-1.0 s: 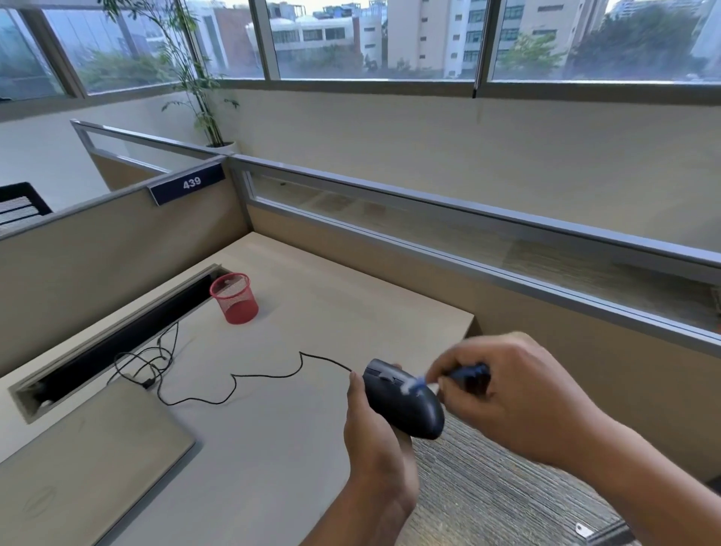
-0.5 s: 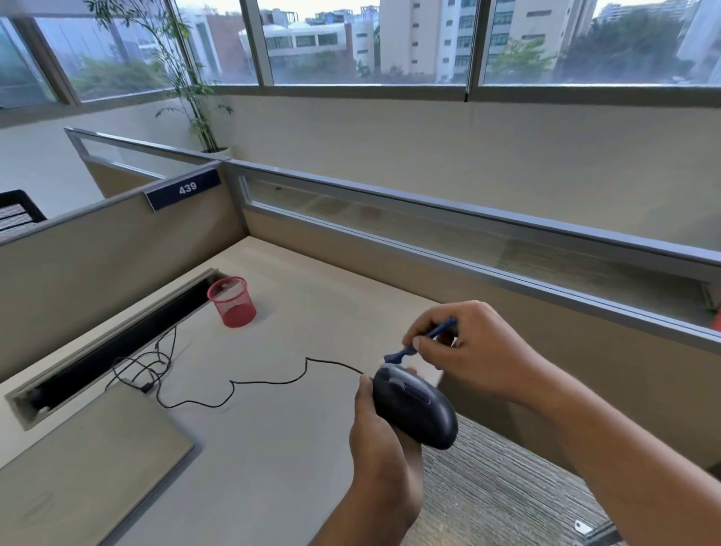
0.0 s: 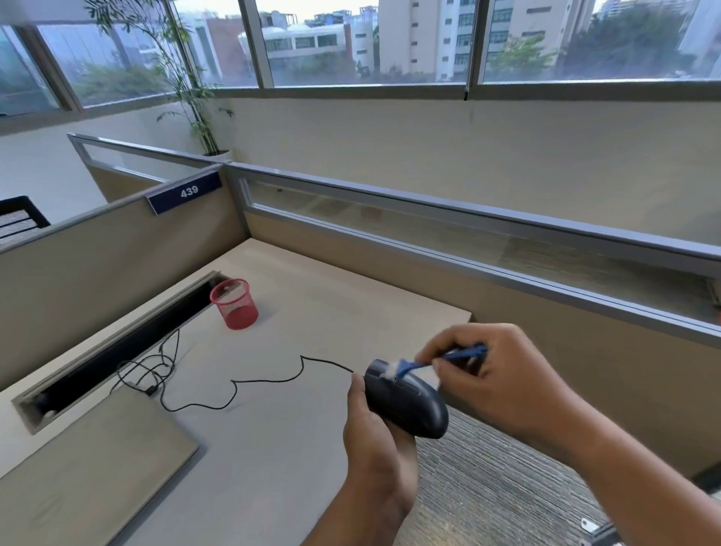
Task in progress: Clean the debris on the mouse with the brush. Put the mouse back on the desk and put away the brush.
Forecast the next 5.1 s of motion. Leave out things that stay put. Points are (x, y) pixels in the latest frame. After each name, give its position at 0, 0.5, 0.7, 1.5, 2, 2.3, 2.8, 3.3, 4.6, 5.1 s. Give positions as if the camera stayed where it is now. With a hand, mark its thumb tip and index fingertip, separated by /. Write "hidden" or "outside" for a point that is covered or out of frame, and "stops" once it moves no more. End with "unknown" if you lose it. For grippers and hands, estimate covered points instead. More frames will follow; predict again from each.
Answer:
black wired mouse: (406, 401) (409, 411) (398, 410) (393, 402) (402, 404) (401, 409) (399, 396) (400, 388) (278, 453) (101, 489)
small blue brush: (437, 359) (423, 371) (444, 387) (409, 386) (420, 377) (459, 390) (474, 397) (462, 394) (313, 406) (184, 434)
left hand: (356, 373)/(393, 364) (364, 381)/(404, 377) (352, 381)/(392, 377) (350, 378)/(385, 370) (353, 378)/(391, 370) (352, 384)/(391, 377) (350, 371)/(384, 364) (355, 365)/(390, 358) (246, 419)/(312, 412) (85, 476)/(158, 450)
right hand: (434, 365)/(420, 368) (419, 375)/(408, 380) (441, 389)/(432, 394) (406, 387)/(394, 388) (419, 377)/(409, 383) (457, 389)/(448, 396) (472, 390)/(460, 396) (465, 403)/(458, 408) (261, 518)/(288, 400) (130, 533)/(159, 433)

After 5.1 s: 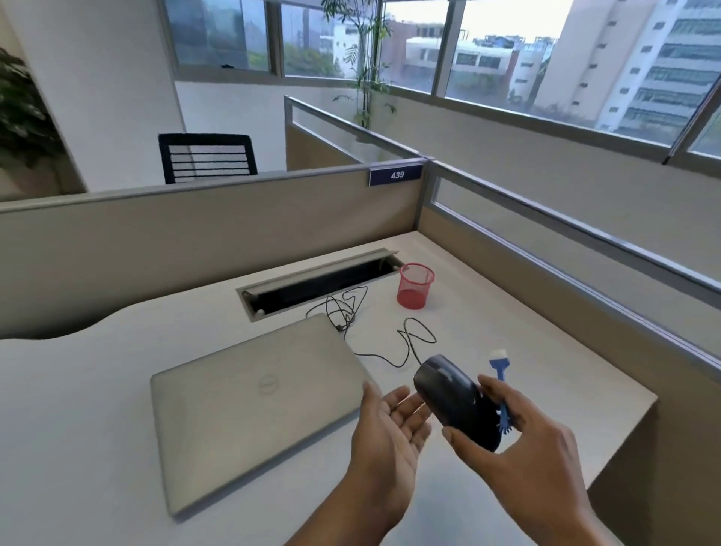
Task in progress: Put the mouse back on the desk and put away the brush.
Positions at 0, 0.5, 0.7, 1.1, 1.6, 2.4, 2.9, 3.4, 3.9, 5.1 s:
black wired mouse: (457, 402) (457, 372) (466, 355) (476, 339) (409, 337) (394, 338) stops
small blue brush: (501, 390) (494, 362) (500, 346) (503, 333) (430, 329) (423, 321) (404, 347) (400, 350) (425, 275) (418, 275)
left hand: (370, 379)/(411, 385) (401, 340)/(406, 350) (412, 332)/(384, 330) (387, 299)/(371, 286) (344, 285)/(313, 264) (338, 363)/(319, 348) (402, 342)/(411, 347) (402, 351)/(396, 344) (335, 402)/(311, 408) (340, 390)/(315, 402)
right hand: (441, 443)/(468, 377) (445, 407)/(464, 360) (458, 385)/(468, 350) (471, 367)/(475, 333) (399, 355)/(414, 334) (390, 344)/(404, 329) (403, 375)/(421, 376) (398, 340)/(397, 340) (433, 259)/(430, 259) (434, 256)/(428, 258)

